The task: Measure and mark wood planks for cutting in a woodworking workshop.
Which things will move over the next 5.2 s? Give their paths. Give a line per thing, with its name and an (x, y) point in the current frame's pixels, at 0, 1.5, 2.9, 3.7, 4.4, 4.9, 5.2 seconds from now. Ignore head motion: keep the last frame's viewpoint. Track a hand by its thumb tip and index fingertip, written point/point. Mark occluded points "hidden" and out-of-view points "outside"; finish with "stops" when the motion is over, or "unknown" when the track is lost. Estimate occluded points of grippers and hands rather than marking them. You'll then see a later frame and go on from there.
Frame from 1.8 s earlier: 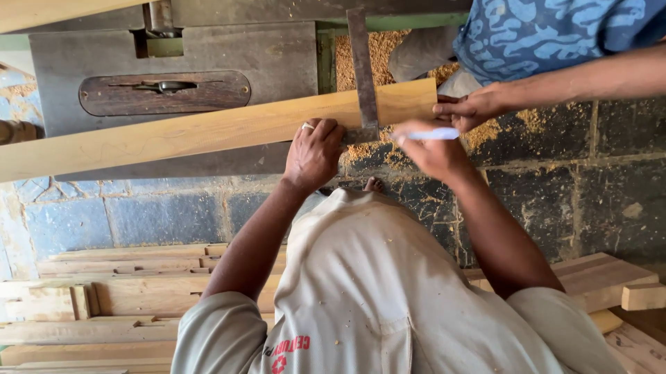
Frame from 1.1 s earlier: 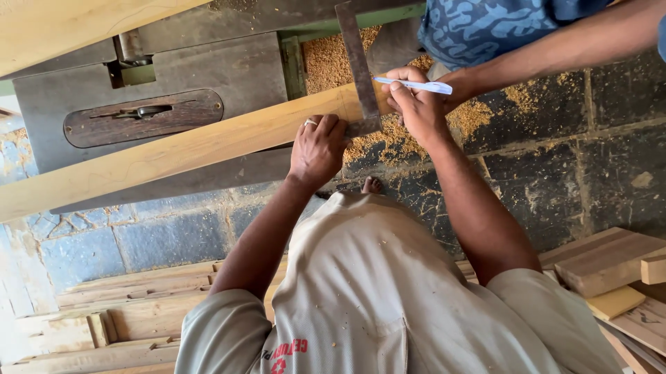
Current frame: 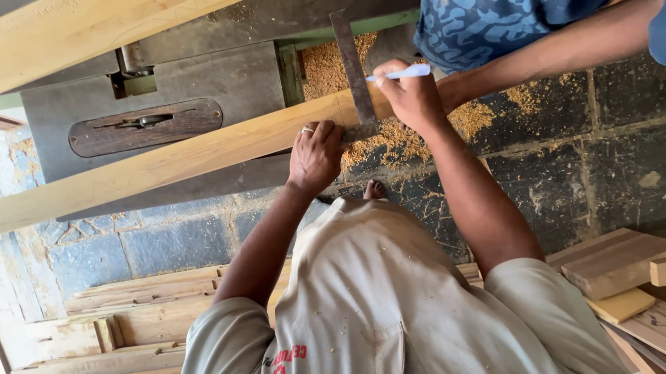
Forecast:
long narrow wooden plank: (187, 158) (189, 162) (223, 141) (227, 148) (227, 141) (218, 152) (221, 150)
metal try square: (357, 83) (356, 90) (380, 92) (381, 89) (382, 85) (381, 78) (383, 78)
white and blue pen: (401, 74) (427, 106) (436, 122) (431, 122) (470, 106) (440, 108) (437, 108)
left hand: (346, 146)/(340, 129) (345, 150)/(337, 134) (358, 153)/(356, 136) (361, 149)/(355, 129) (360, 148)/(357, 128) (363, 145)/(359, 124) (366, 144)/(361, 125)
right hand: (381, 80)/(381, 78) (404, 110)/(400, 107) (416, 133)/(422, 107) (410, 115)/(406, 101) (444, 103)/(440, 94) (419, 104)/(415, 93) (413, 105)/(410, 96)

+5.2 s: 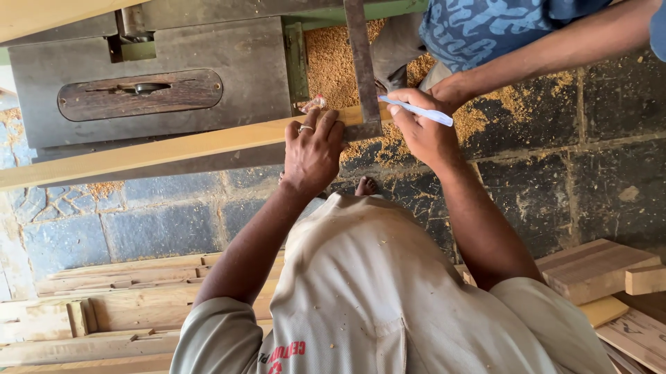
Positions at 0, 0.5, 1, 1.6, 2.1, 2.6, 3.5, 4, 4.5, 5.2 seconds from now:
long narrow wooden plank: (187, 148) (189, 146) (181, 195) (255, 224) (251, 259) (258, 259) (264, 272) (280, 275) (284, 220) (211, 239)
metal try square: (364, 75) (367, 77) (301, 126) (219, 160) (181, 166) (167, 156) (203, 150) (195, 123) (222, 108) (181, 135)
white and blue pen: (418, 110) (416, 125) (359, 150) (331, 229) (199, 259) (188, 247) (190, 225) (98, 193) (83, 226) (77, 201)
left hand: (345, 145)/(340, 124) (343, 140)/(340, 122) (313, 184)/(311, 171) (252, 234)/(248, 221) (194, 243)/(200, 236) (183, 239)/(179, 216) (196, 241)/(197, 218) (196, 233)/(197, 217) (228, 203)/(230, 193) (173, 228)/(170, 213)
right hand: (394, 106)/(391, 96) (397, 116)/(392, 109) (342, 167)/(342, 134) (315, 245)/(305, 218) (192, 257)/(174, 255) (179, 250)/(171, 244) (171, 219)/(165, 197) (95, 214)/(104, 209) (77, 238)/(80, 237) (71, 217)/(76, 211)

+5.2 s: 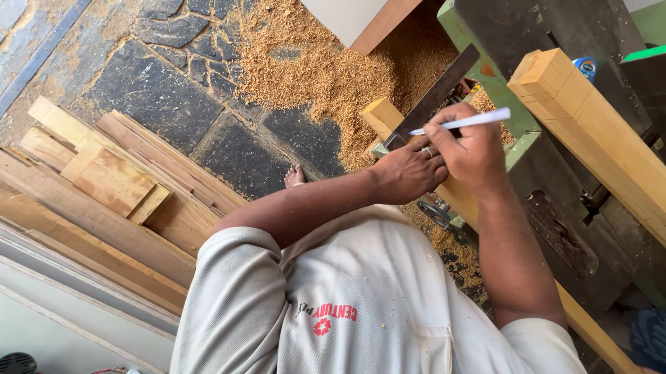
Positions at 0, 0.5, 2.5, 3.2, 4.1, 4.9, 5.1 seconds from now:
long narrow wooden plank: (473, 213) (498, 225) (480, 216) (491, 210) (470, 204) (544, 158) (544, 158)
metal try square: (427, 108) (439, 87) (438, 17) stops
white and blue pen: (463, 123) (405, 150) hidden hidden hidden hidden hidden
blue and white tape measure: (584, 69) (584, 69) (584, 69) (584, 69) (584, 69) (606, 86) (548, 160)
left hand: (429, 181)/(433, 168) (433, 178)/(436, 175) (380, 184)/(389, 148) (319, 171)/(304, 134) (388, 67)/(382, 53) (473, 138)/(512, 95) (473, 181)/(478, 158)
right hand: (430, 125)/(436, 124) (396, 134)/(399, 133) (613, 113)/(632, 93) (604, 332)/(626, 327) (508, 225)/(515, 226) (469, 193)/(474, 176) (459, 186)/(465, 171)

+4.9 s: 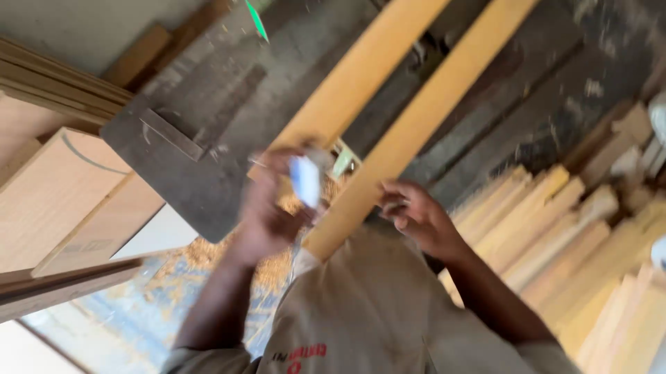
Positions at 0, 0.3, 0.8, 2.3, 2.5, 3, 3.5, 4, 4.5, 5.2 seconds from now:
long narrow wooden plank: (432, 106) (432, 106) (432, 106) (460, 58) (458, 76) (452, 74) (454, 157) stops
blue and white tape measure: (305, 181) (390, 194) (418, 183) (453, 196) (433, 207) (420, 197) (342, 165) (284, 122) (283, 72) (283, 72)
left hand: (324, 205)/(301, 159) (379, 211)/(367, 180) (332, 173)/(326, 178) (350, 208)/(341, 213) (345, 203)/(336, 208) (330, 196)/(318, 191) (347, 180)/(331, 164) (309, 133)/(278, 113) (306, 233)/(284, 220) (309, 267)/(298, 260)
right hand: (391, 214)/(384, 190) (380, 211)/(379, 181) (411, 196)/(404, 179) (438, 206)/(437, 189) (420, 216)/(419, 199) (410, 207)/(413, 188) (370, 181)/(375, 144) (402, 204)/(397, 183) (410, 156)/(403, 155) (398, 206)/(388, 191)

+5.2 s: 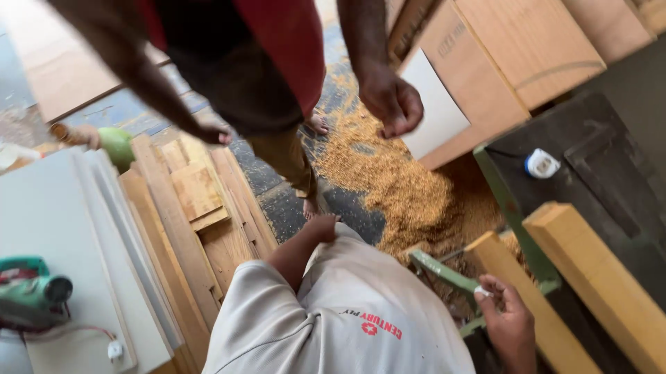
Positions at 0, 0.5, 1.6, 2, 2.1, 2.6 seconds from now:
left hand: (336, 234)/(336, 221) (371, 234)/(367, 225) (365, 234)/(363, 223) (365, 236)/(362, 226) (363, 236)/(360, 225) (357, 218)/(353, 210)
right hand: (478, 290)/(485, 275) (516, 283)/(535, 267) (569, 298)/(590, 290) (567, 293)/(587, 283) (565, 288)/(584, 278) (528, 253)/(531, 257)

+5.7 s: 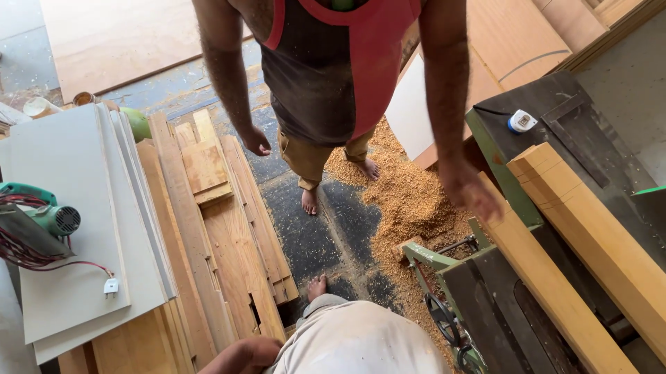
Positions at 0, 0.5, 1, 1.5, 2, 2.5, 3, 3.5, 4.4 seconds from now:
left hand: (292, 357)/(296, 360) (296, 357)/(286, 351) outside/(286, 368) (321, 300)/(313, 297) (337, 320)/(331, 318) (341, 306)/(333, 304) (347, 310)/(338, 310) (351, 301)/(339, 313) (363, 294)/(362, 293)

